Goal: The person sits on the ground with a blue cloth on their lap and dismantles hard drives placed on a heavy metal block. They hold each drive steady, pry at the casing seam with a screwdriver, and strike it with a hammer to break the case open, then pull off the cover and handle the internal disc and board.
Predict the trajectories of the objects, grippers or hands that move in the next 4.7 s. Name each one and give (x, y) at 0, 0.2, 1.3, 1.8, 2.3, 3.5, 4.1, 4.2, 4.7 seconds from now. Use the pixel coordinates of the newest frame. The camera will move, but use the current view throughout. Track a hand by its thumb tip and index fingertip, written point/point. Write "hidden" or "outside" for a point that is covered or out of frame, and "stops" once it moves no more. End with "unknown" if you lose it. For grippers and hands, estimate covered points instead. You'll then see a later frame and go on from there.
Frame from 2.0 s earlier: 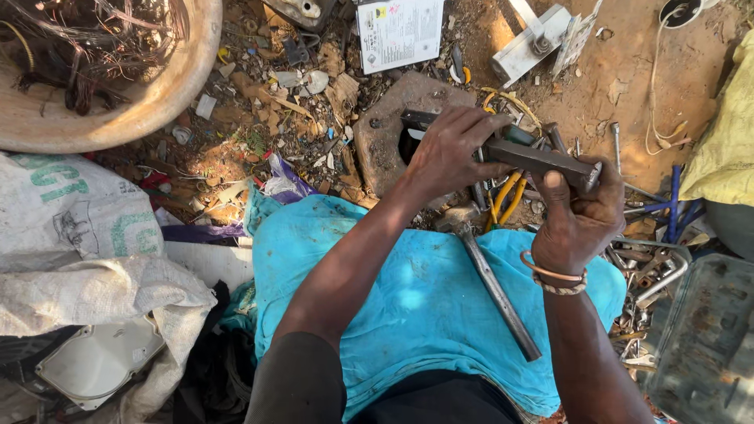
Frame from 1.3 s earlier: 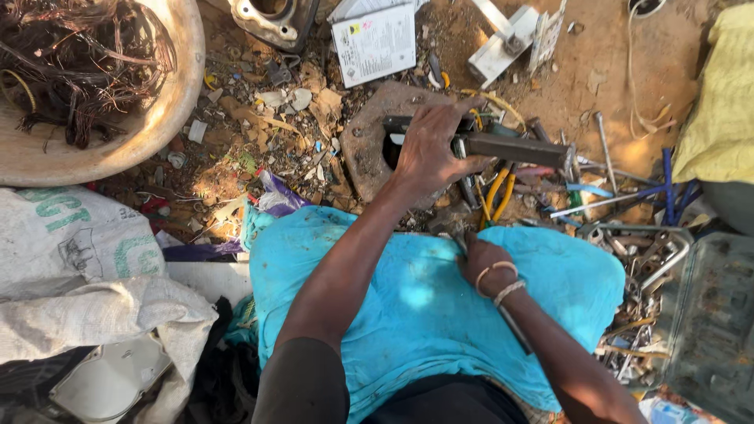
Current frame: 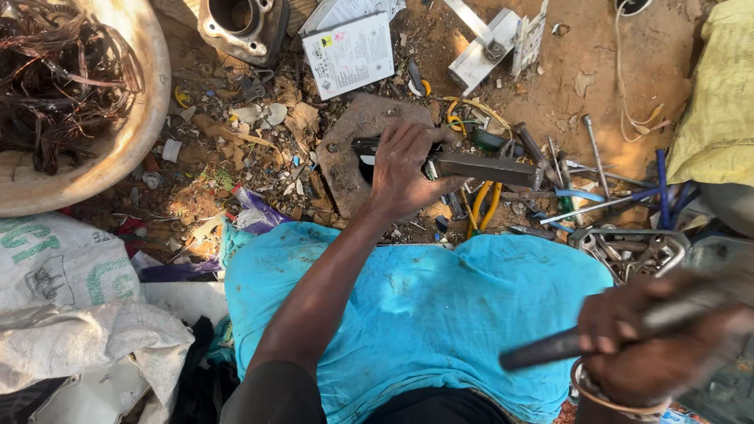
metal-handled hammer: (654, 320) (557, 269) (676, 347) (644, 345) (574, 303) (528, 207) (524, 264) (561, 283) (587, 301)
thick steel chisel: (487, 170) (483, 167) (473, 180) (476, 183) (470, 185) (477, 186) (467, 167) (460, 164) (463, 178)
left hand: (469, 184)/(447, 141) (468, 181)/(447, 139) (457, 188)/(441, 140) (459, 192)/(446, 145) (450, 192)/(443, 139) (469, 216)/(470, 142) (463, 188)/(436, 109) (464, 182)/(423, 101) (464, 195)/(426, 108)
right hand: (739, 323)/(653, 290) (597, 261)/(548, 274) (752, 322)/(681, 323) (706, 328)/(638, 321) (605, 295)/(545, 293) (513, 203)/(508, 197) (557, 269)/(513, 276) (599, 279)/(543, 280) (641, 286)/(579, 296)

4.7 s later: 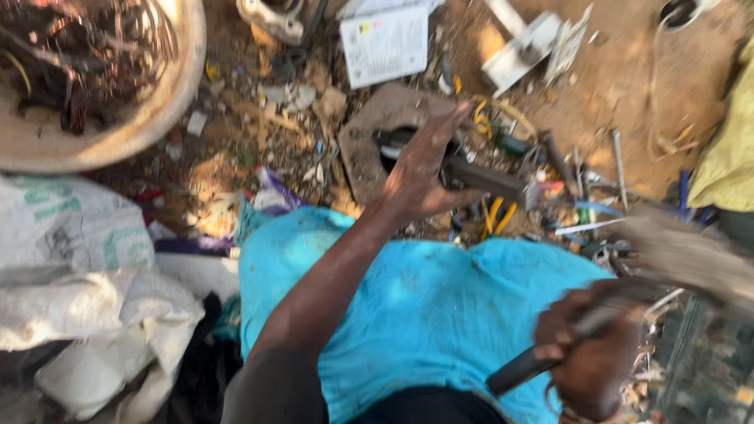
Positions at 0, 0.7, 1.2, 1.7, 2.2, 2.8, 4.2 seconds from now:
black and silver hard drive: (417, 144) (417, 148) (429, 162) (435, 179) (468, 184) (448, 190) (428, 162)
metal-handled hammer: (603, 316) (606, 325) (482, 296) (458, 310) stops
green circuit board: hidden hidden hidden (433, 179) (472, 186) (449, 144) (492, 184)
teal foam pad: hidden hidden hidden hidden hidden (430, 190) (423, 152)
left hand: (488, 198)/(460, 105) (486, 198)/(466, 112) (469, 191)/(478, 116) (448, 186)/(466, 106) (455, 197)/(477, 150) (449, 160)/(433, 125) (438, 164)/(435, 120)
right hand: (657, 306)/(592, 310) (657, 320)/(591, 311) (480, 257)/(470, 273) (454, 207)/(483, 167) (472, 202)/(469, 188) (468, 211)/(462, 202) (503, 204)/(516, 180)

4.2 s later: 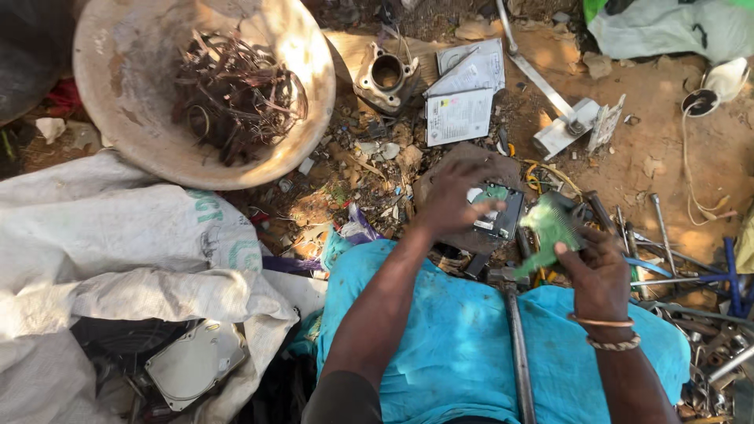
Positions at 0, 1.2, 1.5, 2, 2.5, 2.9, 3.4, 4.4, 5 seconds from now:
black and silver hard drive: (492, 210) (478, 212) (482, 215) (471, 218) (471, 218) (470, 220) (469, 222) (469, 223) (478, 220)
teal foam pad: (495, 193) (495, 193) (495, 201) (419, 127) (350, 119) stops
yellow and green screwdriver: hidden (554, 244) (554, 244) (554, 244) (554, 244) (554, 244) (554, 244) (538, 254) (535, 264)
left hand: (502, 211)/(500, 175) (474, 225)/(468, 176) (487, 222)/(492, 195) (431, 148)/(407, 129) (458, 196)/(449, 174) (453, 209)/(453, 178) (467, 223)/(463, 184) (479, 187)/(456, 181) (504, 217)/(485, 191)
right hand: (561, 250)/(571, 230) (507, 276)/(514, 255) (484, 255)/(513, 223) (469, 257)/(493, 218) (503, 267)/(516, 252) (488, 254)/(500, 243) (486, 260)/(499, 244) (527, 268)/(535, 263) (544, 304)/(532, 274)

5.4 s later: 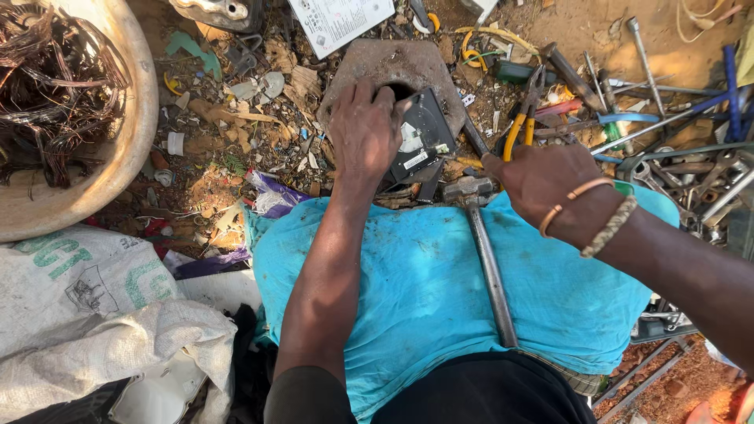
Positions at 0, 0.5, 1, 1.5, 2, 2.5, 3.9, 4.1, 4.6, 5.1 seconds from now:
yellow and green screwdriver: (474, 163) (463, 155) (455, 149) (497, 135) (493, 147) (484, 89) (509, 104) stops
left hand: (407, 104)/(389, 100) (396, 100)/(389, 91) (392, 106)/(382, 100) (436, 143)/(448, 116) (435, 132)/(448, 109) (368, 77)/(365, 68) (363, 79)/(360, 71) (353, 67)/(347, 58) stops
right hand: (510, 177)/(496, 161) (518, 162)/(478, 135) (465, 197)/(462, 150) (487, 164)/(488, 163) (491, 187)/(493, 173) (463, 110)/(465, 114) (449, 165)/(487, 114) (366, 200)/(387, 137) (378, 183)/(399, 132) (380, 178)/(400, 119)

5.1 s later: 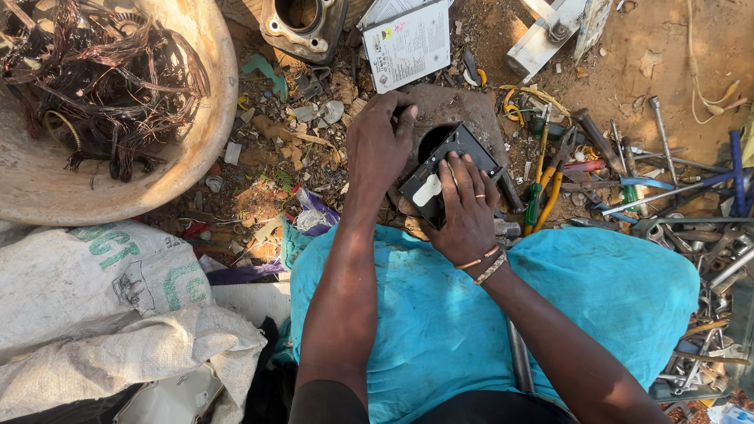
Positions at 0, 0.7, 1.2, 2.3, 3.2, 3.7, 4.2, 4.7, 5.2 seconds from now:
black and silver hard drive: (449, 174) (501, 162) (485, 162) (498, 200) (477, 212) (497, 207) (498, 201) (509, 199) (532, 207)
left hand: (411, 110)/(408, 104) (452, 135)/(445, 123) (445, 150)/(438, 136) (504, 224)/(488, 159) (507, 257)/(514, 208) (548, 265)/(548, 258) (505, 383)/(494, 358) (499, 383)/(490, 364) (602, 285)/(605, 268)
right hand: (415, 211)/(445, 159) (560, 151)/(531, 126) (521, 165)/(518, 143) (569, 206)/(539, 190) (538, 221)/(510, 203) (554, 228)/(537, 216) (573, 229)/(542, 207) (584, 230)/(555, 206) (580, 240)/(556, 213)

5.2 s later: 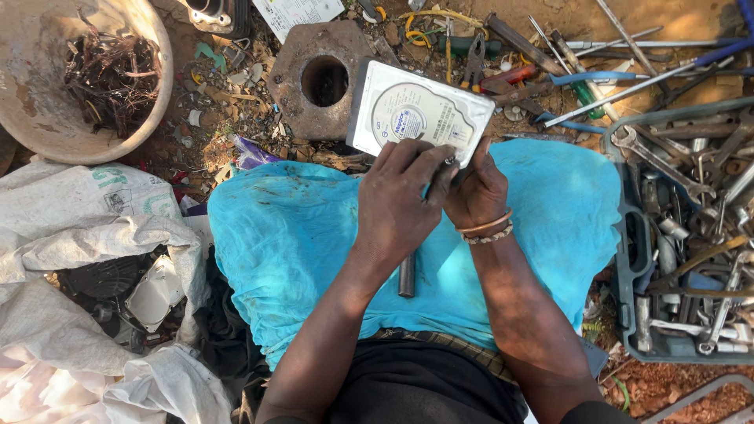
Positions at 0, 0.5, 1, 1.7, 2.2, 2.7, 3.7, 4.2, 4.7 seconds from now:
black and silver hard drive: (421, 117) (420, 115) (419, 115) (426, 107) (446, 90) (452, 92) (456, 99) (461, 102) (465, 97)
left hand: (453, 169)/(448, 149) (465, 162)/(453, 147) (466, 163)/(455, 147) (473, 170)/(468, 148) (461, 156)/(461, 136) (454, 161)/(459, 144) (454, 164)/(457, 150) (462, 176)/(464, 155) (466, 170)/(464, 155)
right hand: (487, 145)/(460, 122) (486, 147)/(458, 128) (484, 143)/(448, 135) (496, 146)/(465, 141) (484, 134)/(459, 104) (478, 140)/(455, 95) (473, 150)/(450, 104) (484, 162)/(450, 113) (491, 167)/(457, 111)

